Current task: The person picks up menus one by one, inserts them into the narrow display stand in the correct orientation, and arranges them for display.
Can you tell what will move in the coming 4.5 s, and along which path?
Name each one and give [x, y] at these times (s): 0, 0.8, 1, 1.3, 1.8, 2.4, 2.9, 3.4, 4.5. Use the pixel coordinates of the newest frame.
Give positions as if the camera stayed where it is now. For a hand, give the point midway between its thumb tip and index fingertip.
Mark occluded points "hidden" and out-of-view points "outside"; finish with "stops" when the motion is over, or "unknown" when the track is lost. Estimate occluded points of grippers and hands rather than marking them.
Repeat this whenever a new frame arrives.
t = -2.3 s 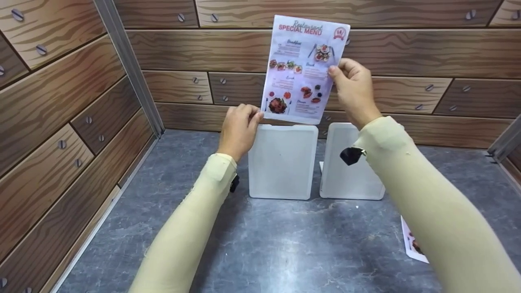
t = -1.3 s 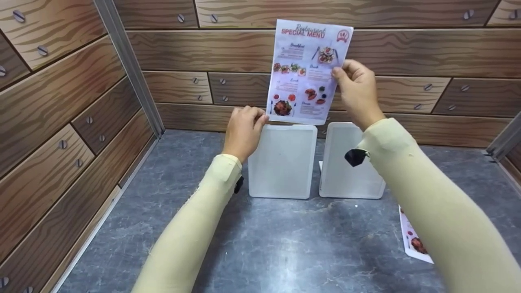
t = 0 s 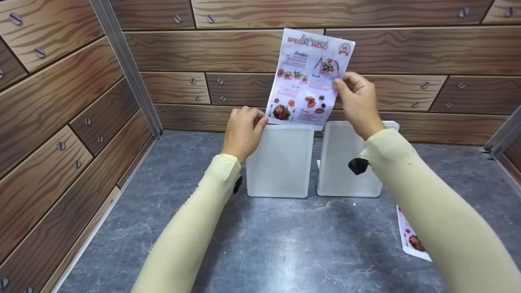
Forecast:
printed special menu sheet: [309, 80] [290, 88] [288, 80] [291, 81] [302, 78] [306, 75] [303, 74] [297, 77] [296, 77]
left hand: [273, 124] [267, 100] [264, 92] [268, 105] [274, 122] [271, 120] [269, 121] [267, 122] [263, 120]
right hand: [337, 85] [323, 86] [321, 86] [325, 84] [331, 79] [334, 85] [333, 86] [328, 87] [328, 95]

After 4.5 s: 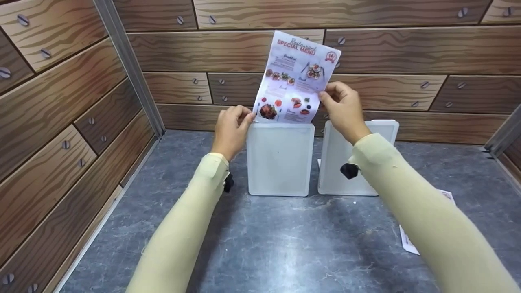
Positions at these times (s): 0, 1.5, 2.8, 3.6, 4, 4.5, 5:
printed special menu sheet: [294, 81] [298, 86] [297, 86] [291, 95] [288, 97] [284, 104] [280, 108]
right hand: [325, 99] [326, 105] [326, 103] [322, 102] [320, 101] [319, 100] [315, 110]

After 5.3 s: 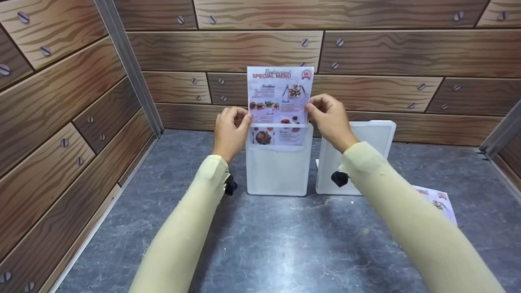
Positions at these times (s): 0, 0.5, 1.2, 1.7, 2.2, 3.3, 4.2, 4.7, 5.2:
printed special menu sheet: [278, 109] [281, 112] [279, 118] [278, 119] [278, 122] [279, 125] [278, 134] [278, 138] [279, 142]

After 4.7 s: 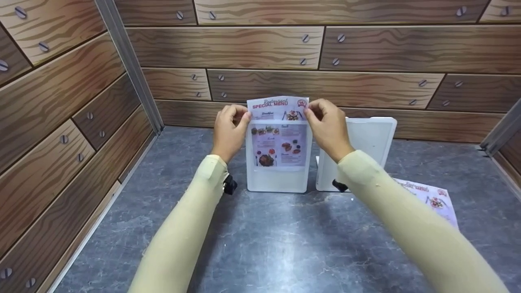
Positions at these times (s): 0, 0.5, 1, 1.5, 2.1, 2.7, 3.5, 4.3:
printed special menu sheet: [278, 135] [279, 139] [278, 140] [278, 148] [279, 150] [278, 153] stops
left hand: [257, 118] [258, 122] [260, 116] [260, 121] [260, 121] [261, 122] [272, 126] [262, 142]
right hand: [312, 115] [312, 111] [313, 111] [311, 120] [312, 120] [312, 124] [329, 119] [397, 153]

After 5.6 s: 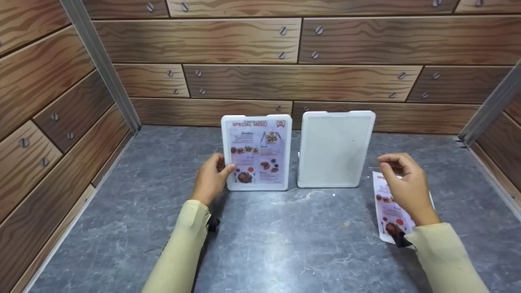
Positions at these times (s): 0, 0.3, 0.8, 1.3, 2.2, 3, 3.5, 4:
left hand: [242, 166] [240, 166] [236, 165] [232, 150] [308, 176] [311, 182] stops
right hand: [384, 164] [384, 164] [386, 166] [383, 167] [368, 173] [364, 177] stops

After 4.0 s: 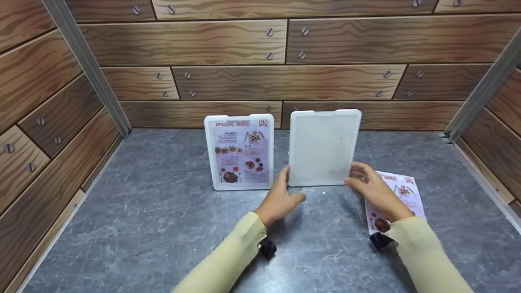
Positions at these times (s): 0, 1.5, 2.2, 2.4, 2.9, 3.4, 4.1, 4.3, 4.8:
printed special menu sheet: [399, 203] [399, 203] [397, 203] [396, 202] [393, 201] [389, 205] [394, 202] [395, 200] [391, 192]
left hand: [302, 182] [318, 182] [363, 214] [361, 215] [359, 216] [357, 214] [357, 210] [355, 207] [347, 196]
right hand: [353, 174] [397, 190] [410, 205] [408, 205] [405, 204] [413, 197] [409, 191] [410, 193] [402, 181]

